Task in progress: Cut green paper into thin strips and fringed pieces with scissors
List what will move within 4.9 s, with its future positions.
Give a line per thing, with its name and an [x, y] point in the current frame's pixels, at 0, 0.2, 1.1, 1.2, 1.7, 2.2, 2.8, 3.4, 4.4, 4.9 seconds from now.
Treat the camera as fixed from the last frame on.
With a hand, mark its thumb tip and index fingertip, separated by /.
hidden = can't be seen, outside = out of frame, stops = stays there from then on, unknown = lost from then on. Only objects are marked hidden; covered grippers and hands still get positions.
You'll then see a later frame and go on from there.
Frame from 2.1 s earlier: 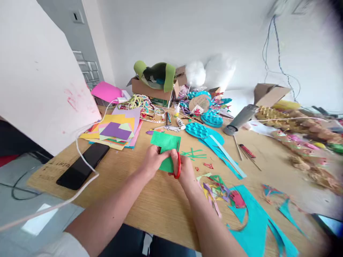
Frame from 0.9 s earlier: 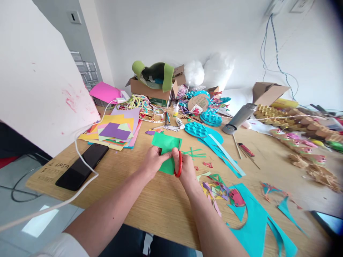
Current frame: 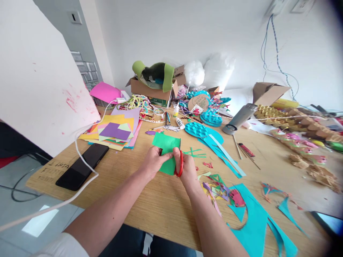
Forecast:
red-handled scissors: [181, 158] [185, 157] [209, 154] [211, 153] [210, 153] [201, 150] [198, 150] [197, 153] [179, 157] [182, 157]
green paper sheet: [167, 150] [163, 147] [149, 147] stops
thin green paper strip: hidden [176, 145] [177, 147] [177, 147] [175, 142] [176, 141] [167, 141] [173, 141] [163, 140] [168, 139]
left hand: [176, 153]/[174, 156] [172, 150]/[169, 150] [178, 164]/[174, 160] [177, 161]/[174, 160] [174, 150]/[174, 153] [161, 137]/[162, 135] [156, 138]/[156, 137] [156, 135]/[154, 135] [167, 143]/[165, 146] [170, 147]/[168, 152]
right hand: [172, 148]/[175, 167] [177, 146]/[175, 163] [207, 142]/[194, 154] [208, 141]/[195, 154] [206, 140]/[194, 154] [195, 139]/[185, 146] [185, 144]/[182, 147] [183, 147]/[185, 150] [165, 154]/[166, 159] [168, 152]/[168, 158]

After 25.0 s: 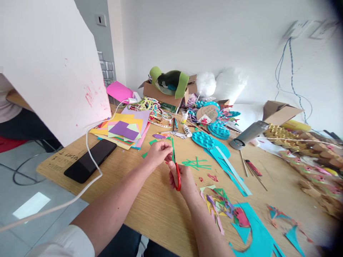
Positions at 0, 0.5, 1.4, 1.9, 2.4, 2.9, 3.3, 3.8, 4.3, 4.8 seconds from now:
thin green paper strip: [173, 149] [174, 150] [174, 150] [175, 150] [173, 151] [173, 152] [173, 152] [172, 156] [174, 160] [174, 159]

